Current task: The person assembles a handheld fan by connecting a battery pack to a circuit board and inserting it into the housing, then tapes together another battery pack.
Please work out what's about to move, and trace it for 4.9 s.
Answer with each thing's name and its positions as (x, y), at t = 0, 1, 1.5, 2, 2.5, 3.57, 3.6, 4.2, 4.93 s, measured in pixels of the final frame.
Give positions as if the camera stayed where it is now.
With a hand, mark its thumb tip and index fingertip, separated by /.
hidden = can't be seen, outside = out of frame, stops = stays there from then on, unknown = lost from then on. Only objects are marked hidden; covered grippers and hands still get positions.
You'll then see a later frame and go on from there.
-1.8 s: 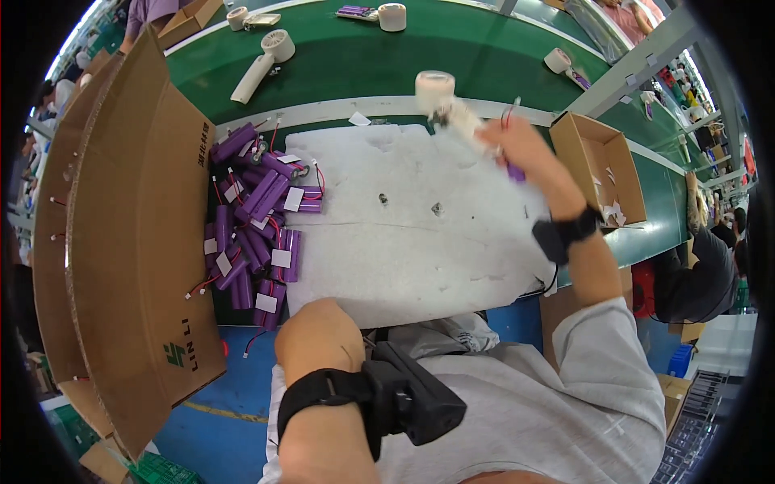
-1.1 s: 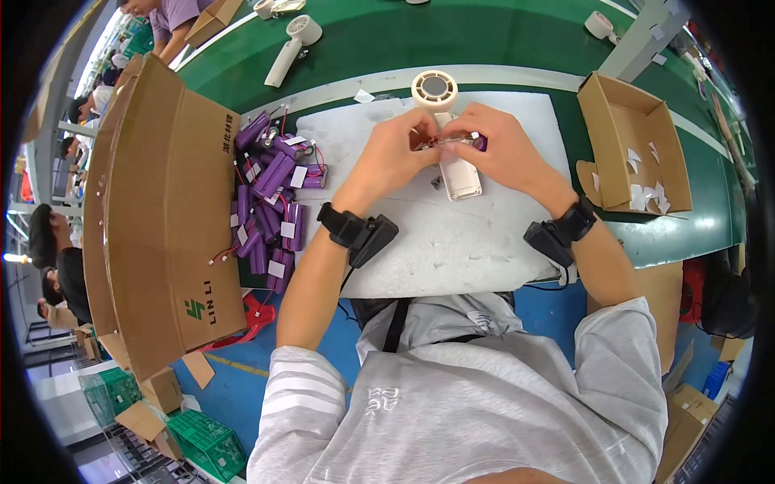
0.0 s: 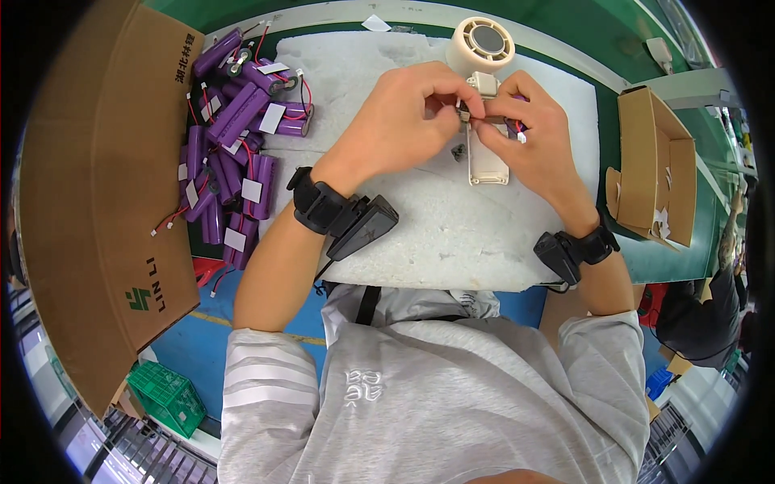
left hand: (456, 120)/(470, 107) (484, 130)/(467, 124) (476, 108)/(471, 114) (472, 111)/(471, 110) (467, 117)/(471, 111) (455, 124)/(465, 92) stops
right hand: (484, 124)/(482, 112) (485, 131)/(492, 130) (488, 124)/(492, 113) (486, 123)/(486, 114) (484, 120)/(486, 118) (482, 120)/(491, 123) stops

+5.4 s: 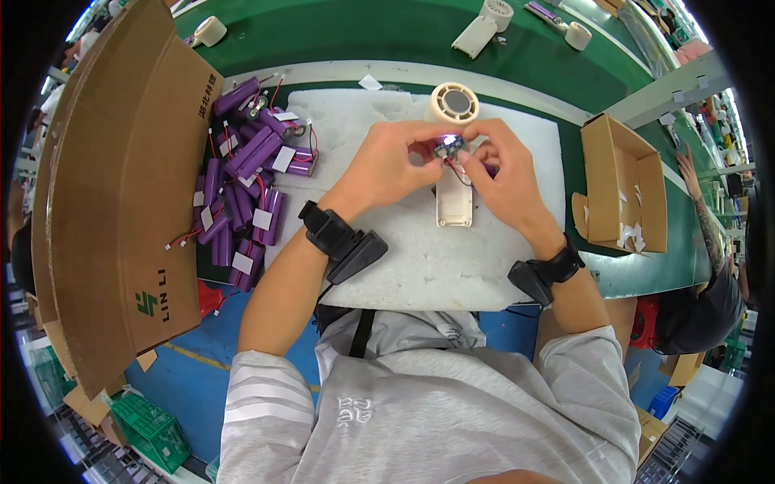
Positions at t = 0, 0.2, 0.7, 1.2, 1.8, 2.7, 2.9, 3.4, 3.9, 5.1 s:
purple battery pack: (489, 167) (486, 166) (489, 162) (484, 175) (484, 178) (489, 164) (491, 163) (496, 182) stops
small green circuit board: (449, 145) (453, 144) (462, 147) (460, 142) (457, 149) (454, 151) (458, 143) (458, 163) (469, 165) (466, 161)
cream handheld fan body: (482, 28) (482, 28) (482, 28) (482, 28) (482, 28) (482, 28) (482, 28) (482, 28) (560, 94) (567, 133)
cream handheld fan body: hidden hidden hidden hidden hidden hidden hidden hidden outside (538, 94)
left hand: (437, 161)/(452, 135) (438, 156)/(452, 129) (442, 156)/(447, 140) (451, 166)/(455, 137) (450, 170)/(454, 144) (446, 170)/(451, 143) (448, 157)/(457, 135) (445, 160)/(460, 150) (451, 160)/(468, 155) (450, 162)/(467, 153)
right hand: (462, 157)/(465, 145) (461, 159)/(462, 133) (462, 157)/(462, 128) (460, 152)/(467, 137) (466, 154)/(468, 145) (464, 157)/(466, 142) (465, 153)/(469, 139) (511, 100)/(520, 89) (567, 115)/(577, 100) (553, 105)/(566, 107)

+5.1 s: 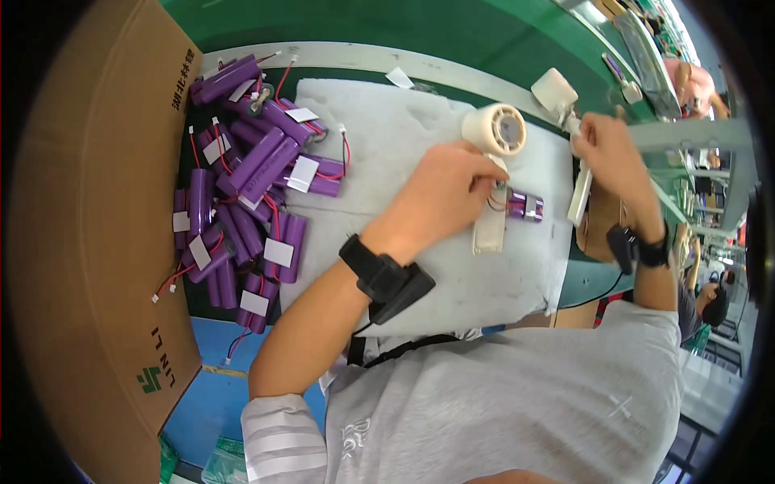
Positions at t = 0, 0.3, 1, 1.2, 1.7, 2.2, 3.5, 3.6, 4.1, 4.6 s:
cream handheld fan with open housing: (493, 179) (490, 178) (473, 166) stops
purple battery pack: (524, 206) (524, 206) (519, 232) (521, 232) (499, 226) (495, 218) (478, 209) stops
small green circuit board: (499, 185) (488, 180) (473, 169) (475, 172) (481, 168) (477, 171) stops
cream handheld fan body: (569, 121) (567, 152) stops
left hand: (483, 184)/(500, 176) (476, 189)/(495, 175) (462, 180)/(478, 159) (468, 183)/(480, 162) (469, 176)/(482, 158) (475, 176)/(480, 164) (483, 186)/(485, 158) (481, 189)/(482, 161) (482, 189)/(481, 156) (474, 193)/(481, 154)
right hand: (575, 130)/(586, 133) (564, 186)/(571, 183) (532, 268)/(498, 183) (534, 280)/(495, 192) (497, 264)/(496, 190) (492, 258)/(504, 181) (477, 236)/(489, 203) (475, 235)/(488, 201) (486, 233)/(495, 205) (482, 232)/(493, 193)

